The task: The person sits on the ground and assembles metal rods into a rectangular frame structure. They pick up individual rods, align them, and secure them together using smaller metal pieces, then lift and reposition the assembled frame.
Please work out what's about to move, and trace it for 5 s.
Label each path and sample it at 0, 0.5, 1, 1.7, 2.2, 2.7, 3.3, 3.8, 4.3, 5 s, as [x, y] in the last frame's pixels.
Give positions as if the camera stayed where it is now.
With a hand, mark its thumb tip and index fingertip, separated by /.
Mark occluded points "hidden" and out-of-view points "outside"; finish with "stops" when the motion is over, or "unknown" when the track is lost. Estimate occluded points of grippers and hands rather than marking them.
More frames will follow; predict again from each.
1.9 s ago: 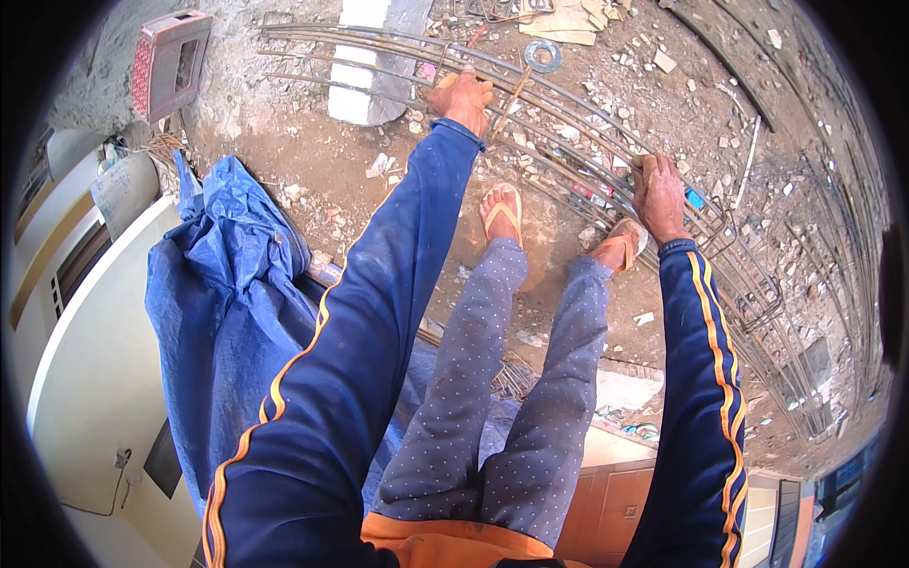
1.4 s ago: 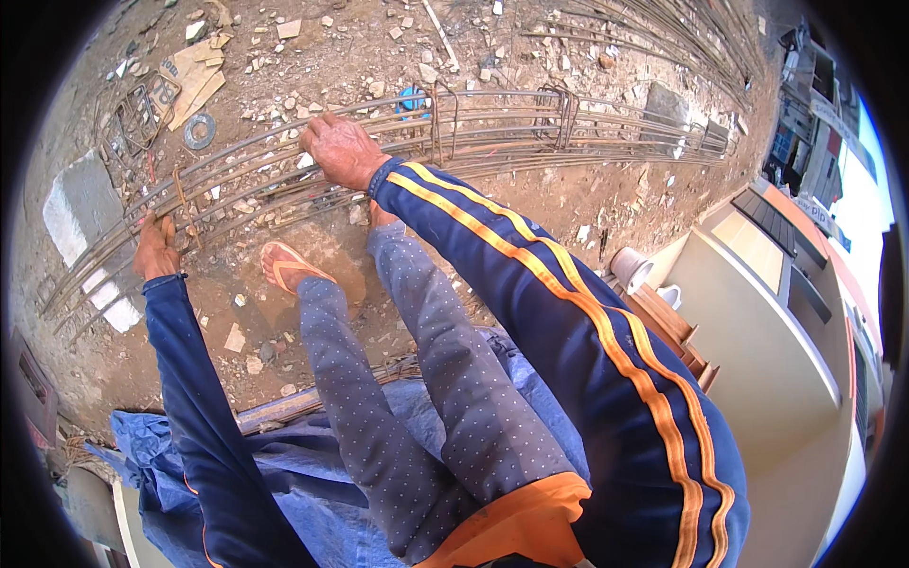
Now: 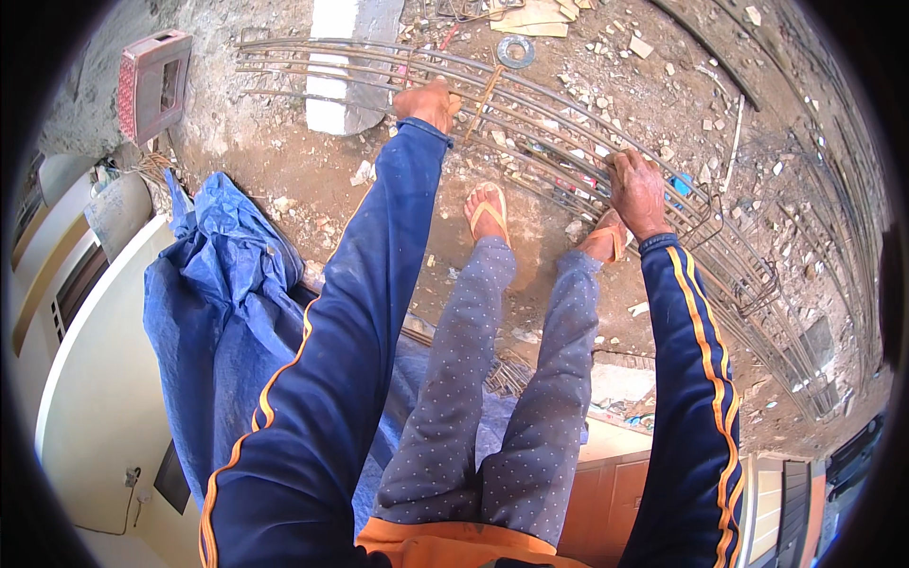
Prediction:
bundle of long steel rods: [582, 142] [658, 204] stops
rectangular steel stirrup: [696, 224] [696, 224] [698, 218] [678, 212] [648, 189] [534, 124] [538, 117] [555, 121] [564, 133] hidden
rectangular steel stirrup: [703, 227] [703, 227] [708, 225] [698, 222] [695, 218] [702, 224] [698, 222] [660, 188] [656, 191] hidden
rectangular steel stirrup: hidden hidden hidden hidden [697, 218] [686, 215] [686, 215] [660, 192] [623, 174] hidden
left hand: [441, 82]/[439, 87] [488, 106]/[490, 81] [486, 113]/[479, 92] [652, 228]/[650, 208] [653, 195]/[644, 195] [547, 127]/[541, 110] [551, 124]/[542, 102] [559, 135]/[555, 113] [558, 136]/[557, 116] [507, 217]/[500, 189]
right hand: [613, 170]/[610, 162] [648, 201]/[667, 181] [684, 235]/[699, 234] [675, 233]/[696, 226] [673, 233]/[693, 221] [686, 231]/[709, 229] [687, 231]/[700, 228] [650, 206]/[658, 195] [641, 198]/[649, 189] [733, 283]/[742, 281]

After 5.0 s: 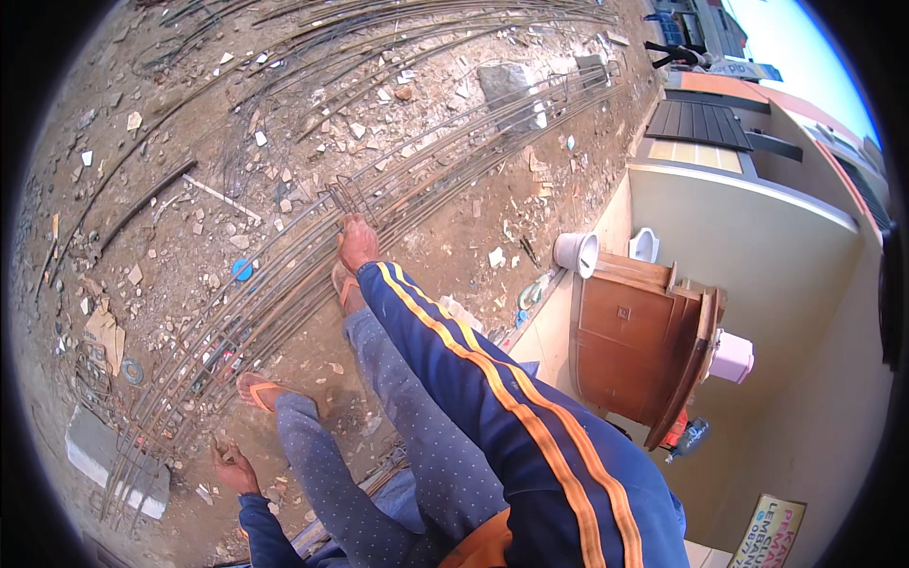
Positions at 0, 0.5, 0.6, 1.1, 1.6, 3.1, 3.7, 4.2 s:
rectangular steel stirrup: [344, 206] [343, 208] [346, 207] [320, 231] [251, 288] stops
rectangular steel stirrup: [351, 199] [351, 199] [351, 199] [351, 199] [351, 199] [351, 199] [341, 219] [313, 243]
left hand: [230, 441]/[212, 434] [295, 313]/[280, 308] [316, 277]/[302, 273] [326, 231]/[315, 234] [267, 285]/[244, 273] [263, 294]/[242, 291] [307, 323]/[280, 321] [312, 346]/[288, 345]
right hand: [345, 236]/[349, 222] [350, 235]/[348, 226] [350, 236]/[350, 224] [333, 251]/[333, 241] [322, 259]/[322, 248] [325, 255]/[327, 242] [349, 239]/[347, 225] [341, 241]/[341, 226]

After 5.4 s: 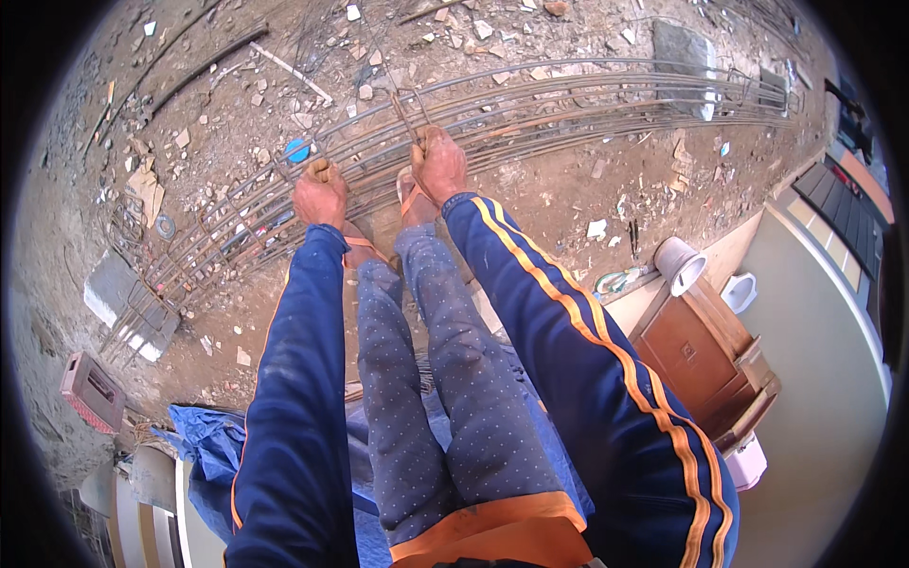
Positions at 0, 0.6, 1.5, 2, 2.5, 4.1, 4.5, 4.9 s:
rectangular steel stirrup: hidden hidden [745, 90] [745, 90] [745, 90] [710, 93] [689, 79] [696, 86]
left hand: [336, 167]/[328, 165] [303, 345]/[295, 337] [552, 199]/[528, 190] [562, 254]/[552, 253] [692, 145]/[668, 138] [728, 83]/[721, 84] [717, 79]/[706, 73] [716, 86]/[708, 73]
right hand: [419, 147]/[426, 134] [497, 343]/[499, 335] [611, 299]/[610, 295] [700, 192]/[696, 189] [734, 133]/[731, 132] [739, 101]/[741, 95] [728, 99]/[726, 95] [721, 95]/[722, 89]

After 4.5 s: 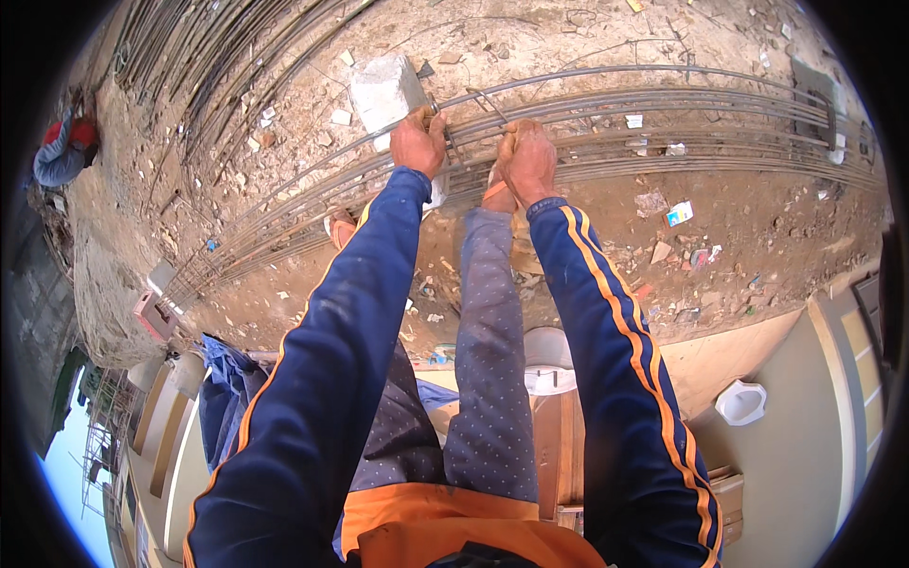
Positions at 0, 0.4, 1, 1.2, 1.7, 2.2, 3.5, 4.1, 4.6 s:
rectangular steel stirrup: [438, 125] [463, 129] [410, 160] [410, 160] hidden hidden hidden hidden hidden
rectangular steel stirrup: [491, 111] [507, 111] [450, 138] [450, 138] [450, 138] [450, 138] hidden hidden hidden
rectangular steel stirrup: hidden hidden hidden hidden [814, 109] [814, 109] [806, 102] [766, 94] [715, 85]
left hand: [445, 115]/[429, 112] [446, 130]/[428, 113] [404, 293]/[396, 283] [387, 331]/[379, 320] [400, 333]/[389, 323] [517, 307]/[503, 294] [807, 122]/[795, 109] [761, 105]/[753, 108] [707, 96]/[698, 100]
right hand: [509, 136]/[513, 124] [509, 127]/[515, 113] [548, 235]/[563, 224] [573, 310]/[582, 308] [582, 357]/[584, 353] [691, 322]/[695, 318] [815, 127]/[815, 120] [808, 131]/[808, 120] [804, 126]/[805, 119]

